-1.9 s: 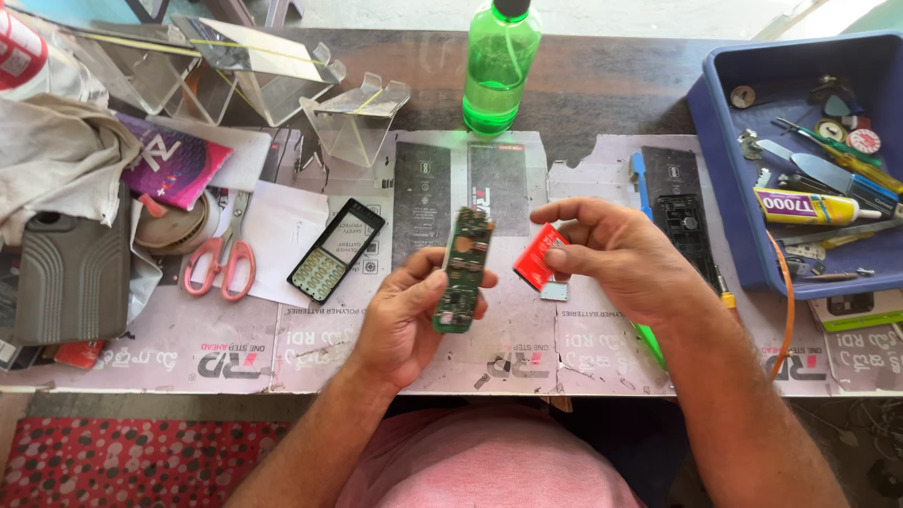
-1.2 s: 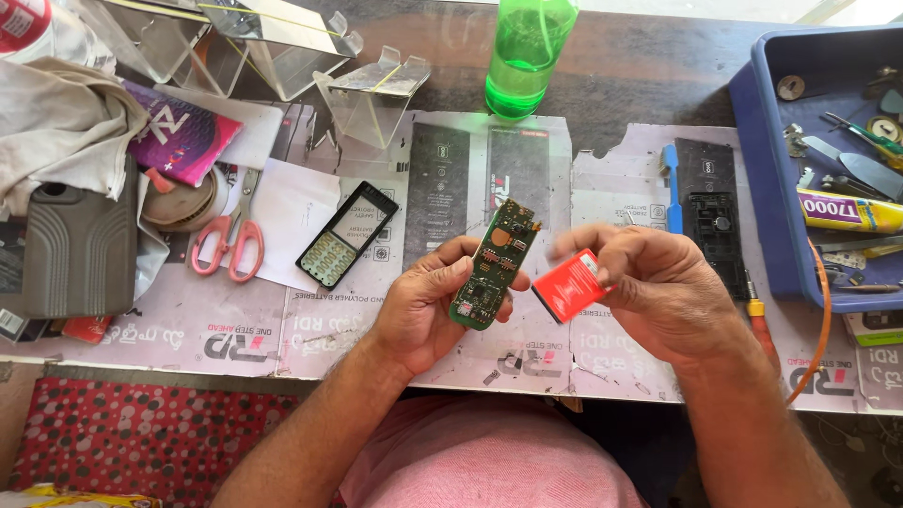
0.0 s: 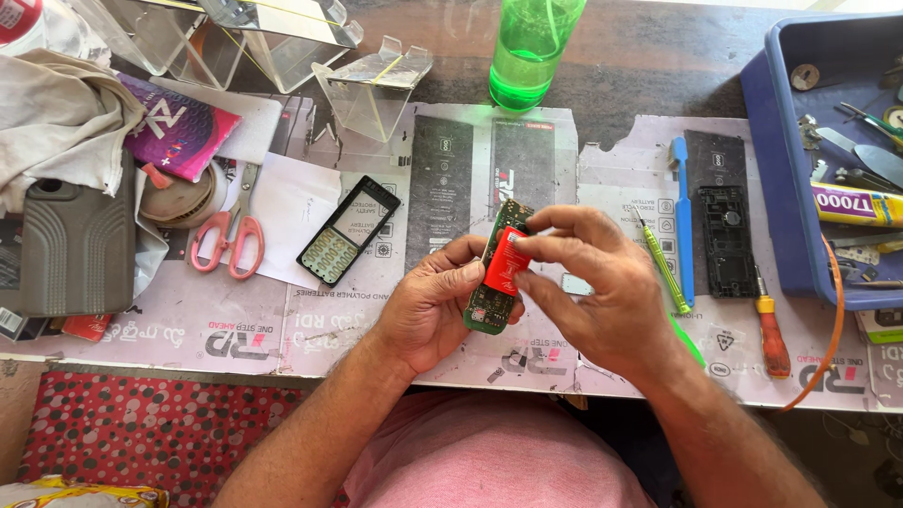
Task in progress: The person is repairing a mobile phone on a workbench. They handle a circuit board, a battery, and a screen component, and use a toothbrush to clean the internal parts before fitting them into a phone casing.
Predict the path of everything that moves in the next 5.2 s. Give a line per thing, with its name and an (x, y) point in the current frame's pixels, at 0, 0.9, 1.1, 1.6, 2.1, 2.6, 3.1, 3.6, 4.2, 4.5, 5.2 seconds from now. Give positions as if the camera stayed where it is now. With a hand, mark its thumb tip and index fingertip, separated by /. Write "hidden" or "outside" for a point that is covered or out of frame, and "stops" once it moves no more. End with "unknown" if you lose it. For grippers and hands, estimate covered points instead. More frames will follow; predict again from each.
red phone battery: (508, 262) (518, 288) (511, 284) (510, 284) (508, 289) stops
left hand: (475, 266)/(503, 249) (480, 274)/(502, 251) (481, 275)/(505, 255) (483, 276)/(503, 254) (482, 281)/(505, 254) (483, 283)/(504, 256) (485, 283)/(504, 255) (487, 283)/(508, 255) stops
right hand: (518, 282)/(517, 244) (527, 319)/(532, 279) (518, 314)/(523, 273) (520, 325)/(527, 271) (517, 329)/(529, 278) (515, 330)/(524, 279) (515, 325)/(527, 269) (513, 314)/(548, 263) (520, 319)/(551, 263) (520, 319)/(556, 259) (511, 333)/(558, 262)

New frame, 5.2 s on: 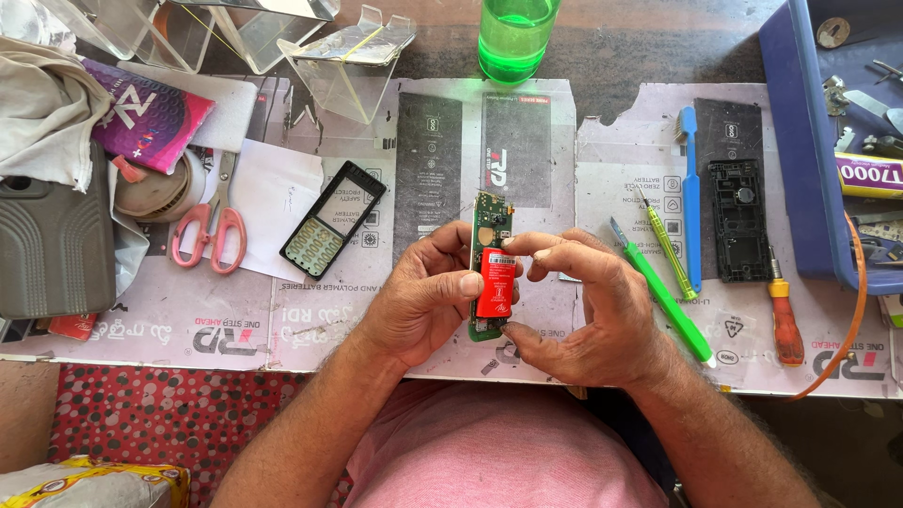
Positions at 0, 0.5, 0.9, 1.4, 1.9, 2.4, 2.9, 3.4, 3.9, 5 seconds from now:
left hand: (475, 281)/(493, 244) (466, 275)/(490, 237) (468, 280)/(492, 244) (470, 279)/(493, 243) (466, 278)/(492, 243) (468, 281)/(489, 245) (467, 280)/(491, 243) (466, 275)/(490, 242) (467, 268)/(490, 239) (464, 262)/(489, 238)
right hand: (501, 326)/(544, 252) (503, 328)/(552, 242) (501, 333)/(553, 243) (503, 336)/(529, 254) (502, 330)/(531, 251) (497, 329)/(525, 257) (506, 326)/(490, 270) (502, 329)/(485, 273) (503, 323)/(498, 253) (506, 315)/(502, 275)

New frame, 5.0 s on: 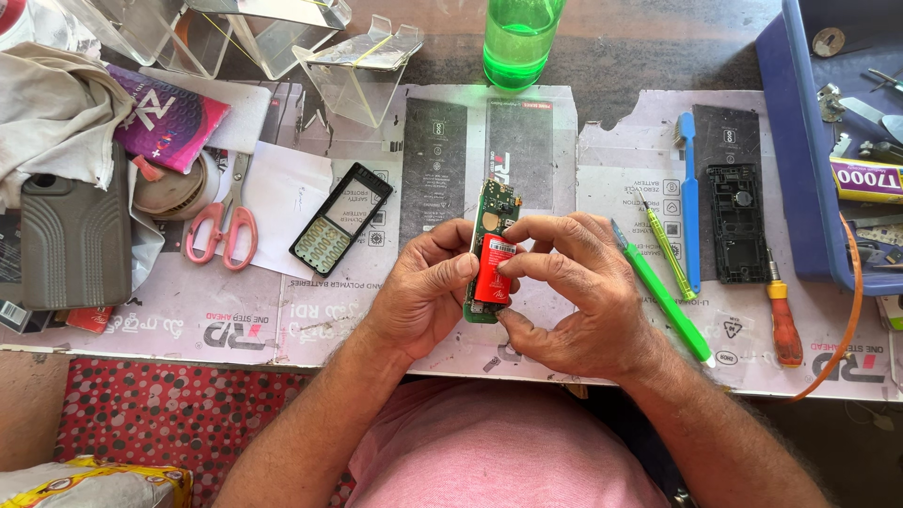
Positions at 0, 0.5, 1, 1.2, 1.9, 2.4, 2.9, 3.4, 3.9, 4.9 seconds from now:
green phone circuit board with screen: (491, 253) (490, 251) (489, 251) (487, 250) (486, 249) (481, 252) (492, 239) (521, 269) (518, 263) (516, 263)
yellow-green precision screwdriver: (667, 250) (667, 250) (667, 250) (667, 250) (667, 250) (667, 250) (667, 242) (667, 236) (603, 297) (613, 304)
left hand: (468, 258)/(492, 237) (464, 256)/(490, 236) (466, 258)/(488, 234) (462, 257)/(492, 232) (451, 243)/(488, 231) (468, 263)/(458, 250) (497, 263)/(466, 270) (520, 289)/(473, 298) (518, 279)/(470, 293) (513, 280)/(465, 293)
right hand: (508, 310)/(505, 269) (505, 307)/(525, 257) (508, 309)/(507, 273) (507, 307)/(508, 273) (501, 304)/(502, 269) (500, 312)/(498, 256) (520, 279)/(507, 254) (675, 243)/(686, 215) (624, 299)/(608, 256) (576, 297)/(570, 287)

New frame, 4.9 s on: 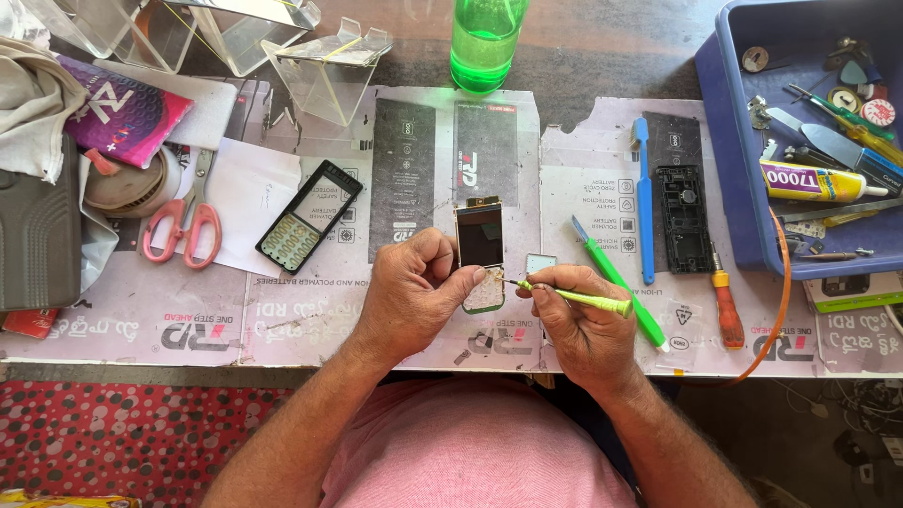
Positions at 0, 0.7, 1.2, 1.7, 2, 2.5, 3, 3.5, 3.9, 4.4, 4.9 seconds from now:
yellow-green precision screwdriver: (571, 295) (568, 293) (568, 295) (567, 295) (567, 295) (567, 294) (565, 295) (589, 312) (587, 312) (563, 325) (557, 325)
right hand: (538, 288)/(532, 280) (532, 289)/(529, 278) (531, 289)/(527, 281) (530, 290)/(526, 279) (529, 289)/(526, 278) (529, 290)/(525, 279) (528, 290)/(525, 279) (561, 296)/(557, 281) (559, 296)/(556, 281) (530, 305)/(540, 294) (524, 305)/(531, 297)

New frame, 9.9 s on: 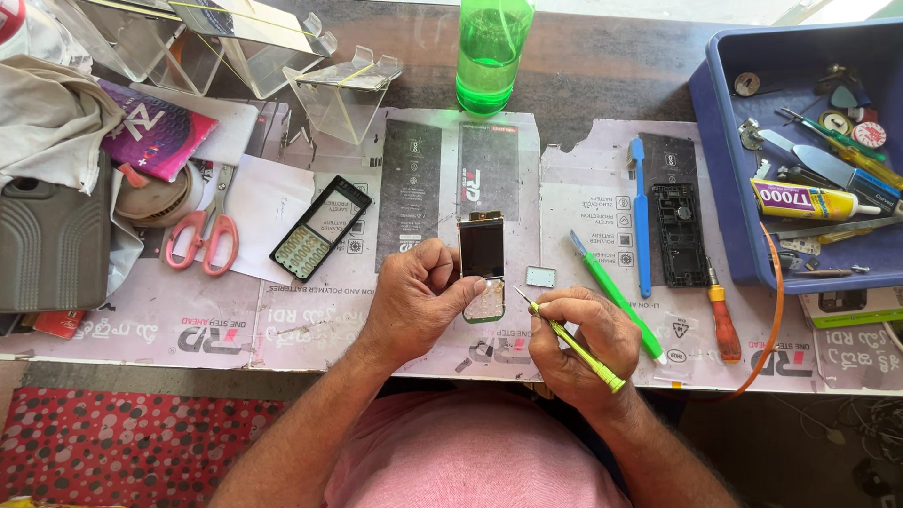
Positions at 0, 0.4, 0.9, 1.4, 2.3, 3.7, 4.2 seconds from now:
yellow-green precision screwdriver: (571, 341) (545, 339) (545, 335) (565, 343) (557, 342) (559, 344) (554, 350)
right hand: (537, 310)/(549, 308) (514, 318)/(528, 310) (513, 319)/(526, 308) (533, 315)/(551, 309) (523, 316)/(543, 311) (529, 323)/(539, 317) (521, 330)/(528, 327)

